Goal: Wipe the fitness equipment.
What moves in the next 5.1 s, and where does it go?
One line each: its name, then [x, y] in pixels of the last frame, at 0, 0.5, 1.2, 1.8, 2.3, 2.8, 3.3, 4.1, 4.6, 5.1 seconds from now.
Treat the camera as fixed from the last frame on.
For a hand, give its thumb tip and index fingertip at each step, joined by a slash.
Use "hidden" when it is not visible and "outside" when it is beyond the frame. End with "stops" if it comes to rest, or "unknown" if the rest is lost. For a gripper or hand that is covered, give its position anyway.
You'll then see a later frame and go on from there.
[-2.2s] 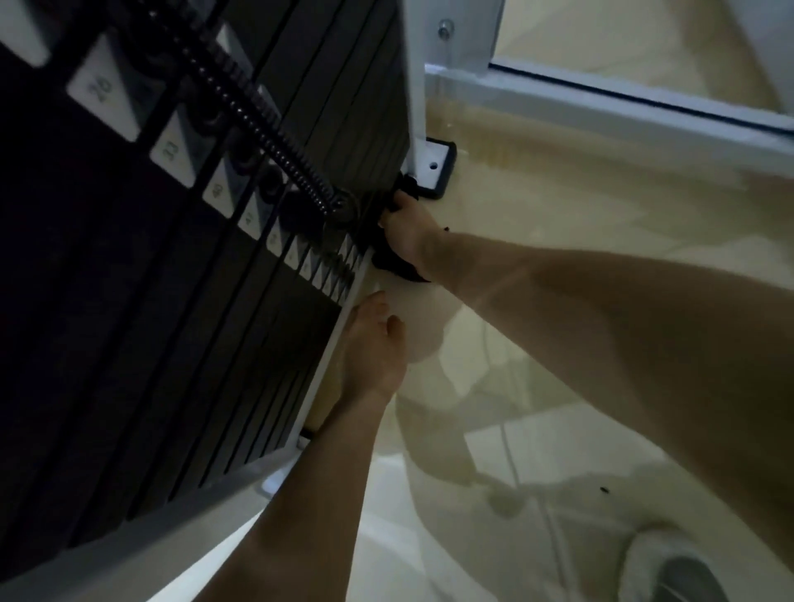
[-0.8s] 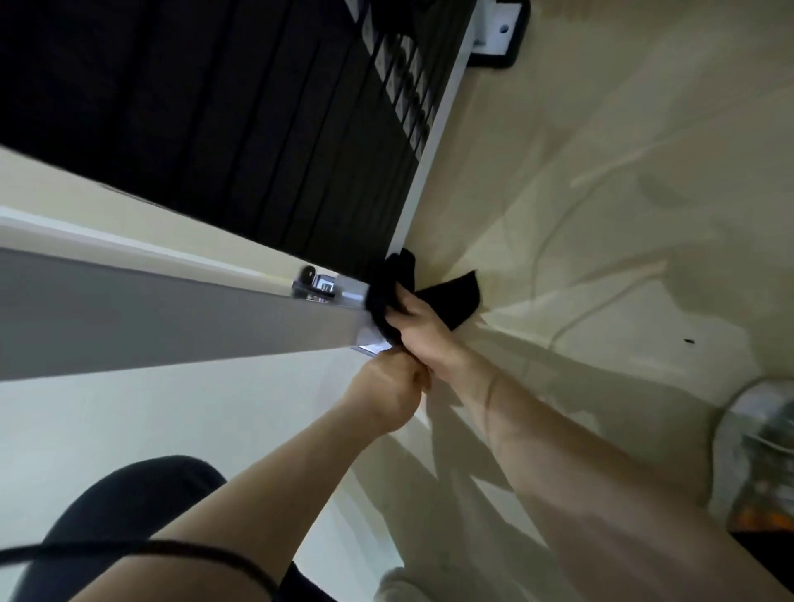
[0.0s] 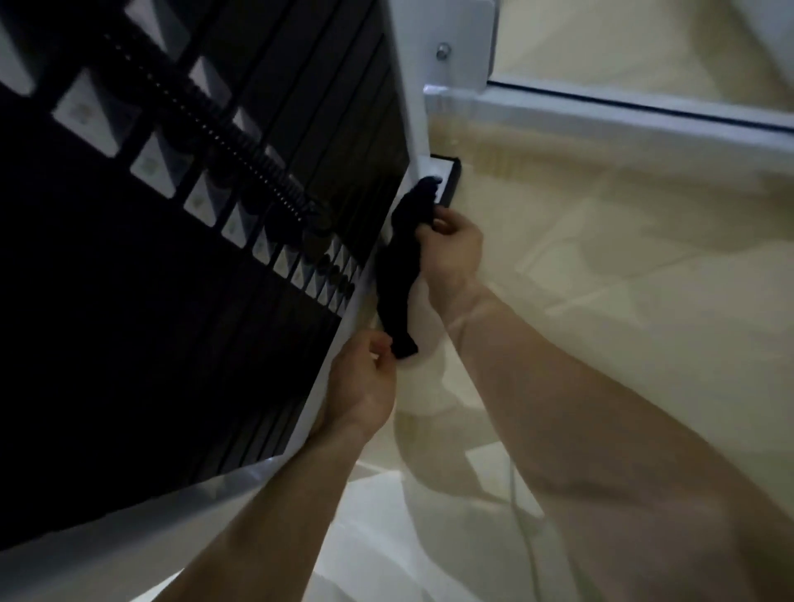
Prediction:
black cleaning cloth: [402, 258] [426, 220] [625, 177] [669, 147] [651, 113] [598, 129] [585, 127] [543, 132] [642, 134] [718, 153]
left hand: [382, 352]/[388, 337] [402, 290]/[411, 278] [589, 124]/[590, 115] [587, 135]/[611, 134] [561, 60]/[568, 53] [576, 89]/[591, 54] [582, 86]/[564, 97] [556, 79]/[544, 92] [643, 95]/[620, 102] [734, 116]/[720, 111]
right hand: [420, 234]/[421, 216] [426, 181]/[417, 180] [627, 129]/[625, 141] [672, 51]/[698, 79] [653, 44]/outside [619, 110]/[636, 114] [607, 110]/[626, 113] [567, 96]/[570, 99] [673, 114]/[676, 107] [756, 150]/[769, 107]

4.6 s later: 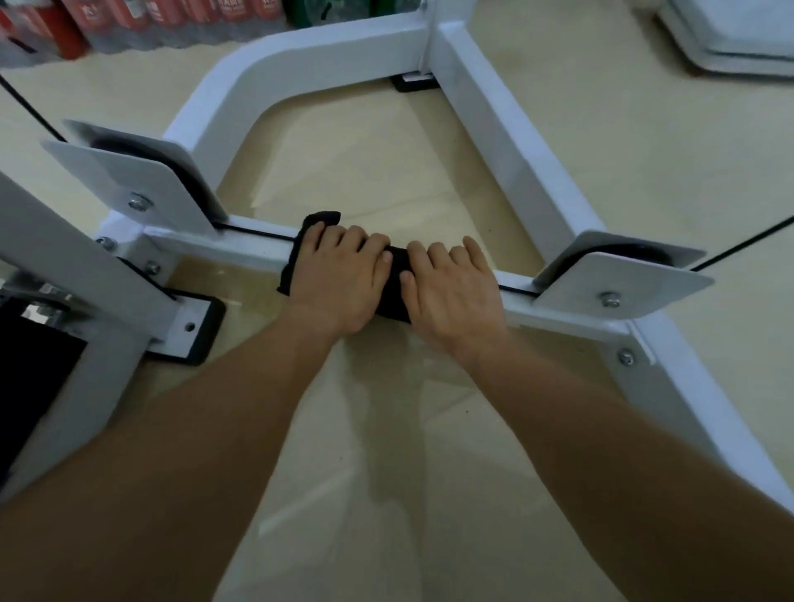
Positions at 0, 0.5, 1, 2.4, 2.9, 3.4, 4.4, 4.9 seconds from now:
black cleaning cloth: [393, 283] [459, 305] [301, 271] [316, 596] hidden hidden hidden hidden
left hand: [381, 250]/[373, 247] [463, 274]/[459, 261] [300, 232]/[300, 232] outside/[264, 597] unknown
right hand: [411, 270]/[422, 256] [484, 309]/[491, 265] [315, 270]/[325, 233] [370, 591]/[354, 549] unknown

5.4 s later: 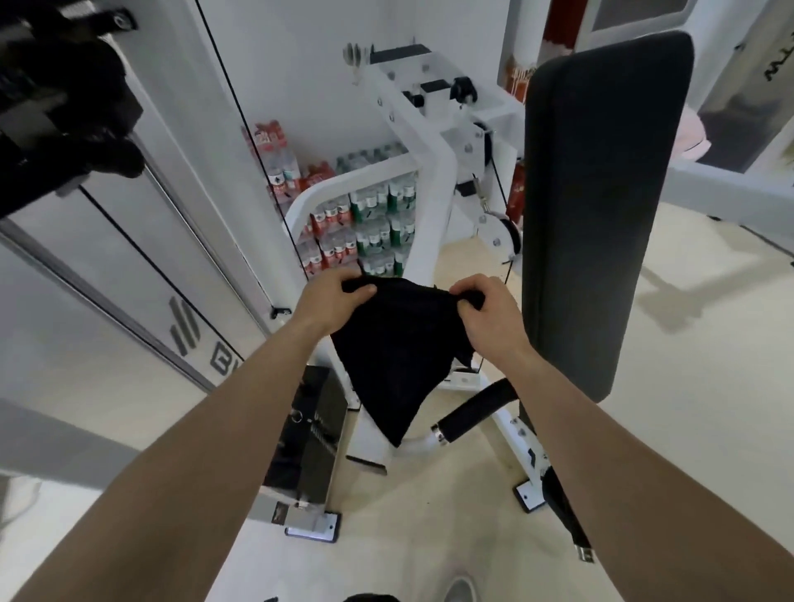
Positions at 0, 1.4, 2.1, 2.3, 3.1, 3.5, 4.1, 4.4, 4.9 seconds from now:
black cleaning cloth: [397, 348] [411, 323] [437, 238] [439, 226] [389, 391] [372, 414] [395, 379] [413, 304] [436, 232]
left hand: [374, 285]/[368, 290] [415, 263]/[416, 265] [440, 187]/[443, 190] [442, 178]/[446, 184] [394, 331]/[399, 315] [361, 414]/[383, 405] [398, 312]/[403, 298] [422, 245]/[420, 239] [438, 179]/[438, 181]
right hand: [467, 301]/[450, 291] [436, 283]/[434, 273] [447, 187]/[441, 197] [449, 179]/[443, 188] [404, 335]/[416, 321] [372, 412]/[411, 386] [407, 313]/[416, 317] [429, 248]/[435, 249] [446, 179]/[454, 182]

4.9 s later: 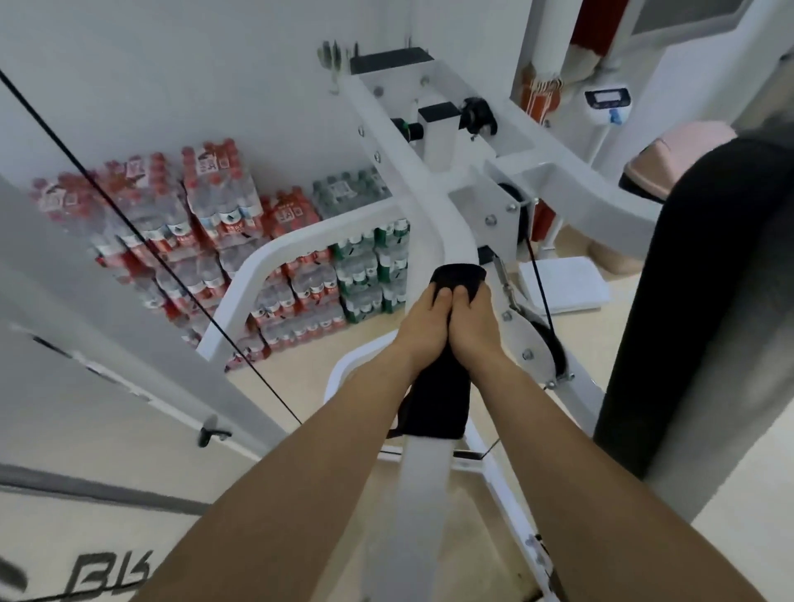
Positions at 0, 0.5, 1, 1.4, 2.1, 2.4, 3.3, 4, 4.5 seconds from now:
black cleaning cloth: [442, 367] [457, 273] [454, 291] [442, 264] [428, 222] [453, 286] outside outside hidden
left hand: [447, 289]/[445, 281] [439, 204]/[407, 207] [449, 232]/[419, 221] [436, 195]/[404, 195] [407, 168]/[386, 169] [439, 226]/[419, 223] outside/[373, 591] outside unknown
right hand: [460, 285]/[471, 279] [446, 200]/[440, 218] [457, 232]/[446, 205] [448, 205]/[442, 190] [416, 174]/[416, 154] [450, 228]/[454, 203] outside outside unknown

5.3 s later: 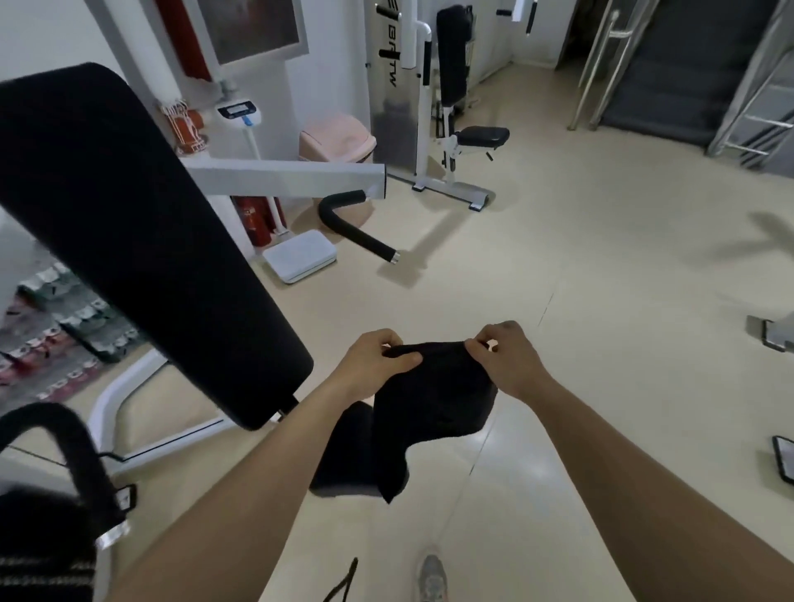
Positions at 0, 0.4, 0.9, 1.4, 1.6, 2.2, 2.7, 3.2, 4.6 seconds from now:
black cleaning cloth: [434, 395] [483, 274] [434, 188] [372, 165] [360, 182] [363, 177] [337, 182] [338, 178] [209, 178]
left hand: [422, 355]/[403, 361] [445, 255]/[445, 259] [407, 170]/[413, 171] [341, 153]/[339, 155] [325, 164]/[317, 167] [333, 168]/[336, 181] [307, 166]/[309, 179] [312, 161]/[320, 175] [168, 166]/[163, 177]
right hand: [467, 342]/[472, 354] [485, 236]/[494, 241] [427, 152]/[433, 155] [344, 141]/[345, 145] [325, 156]/[319, 159] [346, 155]/[326, 171] [312, 161]/[292, 175] [314, 163]/[295, 177] [178, 149]/[167, 175]

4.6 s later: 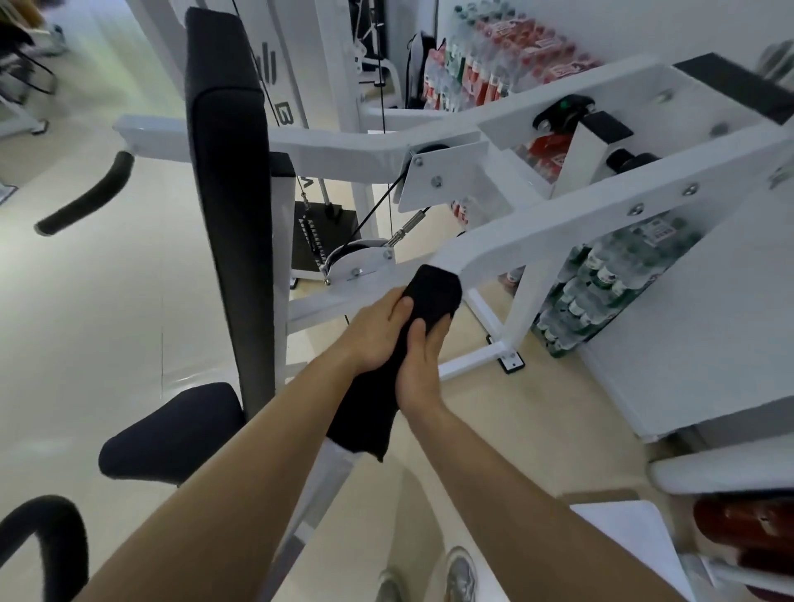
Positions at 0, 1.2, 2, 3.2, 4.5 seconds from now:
black cleaning cloth: [390, 362] [506, 256] [520, 226] [530, 227] [530, 222]
left hand: [408, 298]/[416, 294] [502, 219]/[485, 227] [486, 162]/[488, 183] [511, 223]/[507, 229] [514, 209]/[508, 226]
right hand: [414, 312]/[443, 305] [524, 229]/[541, 201] [490, 154]/[496, 175] [532, 191]/[537, 214] [536, 199]/[540, 208]

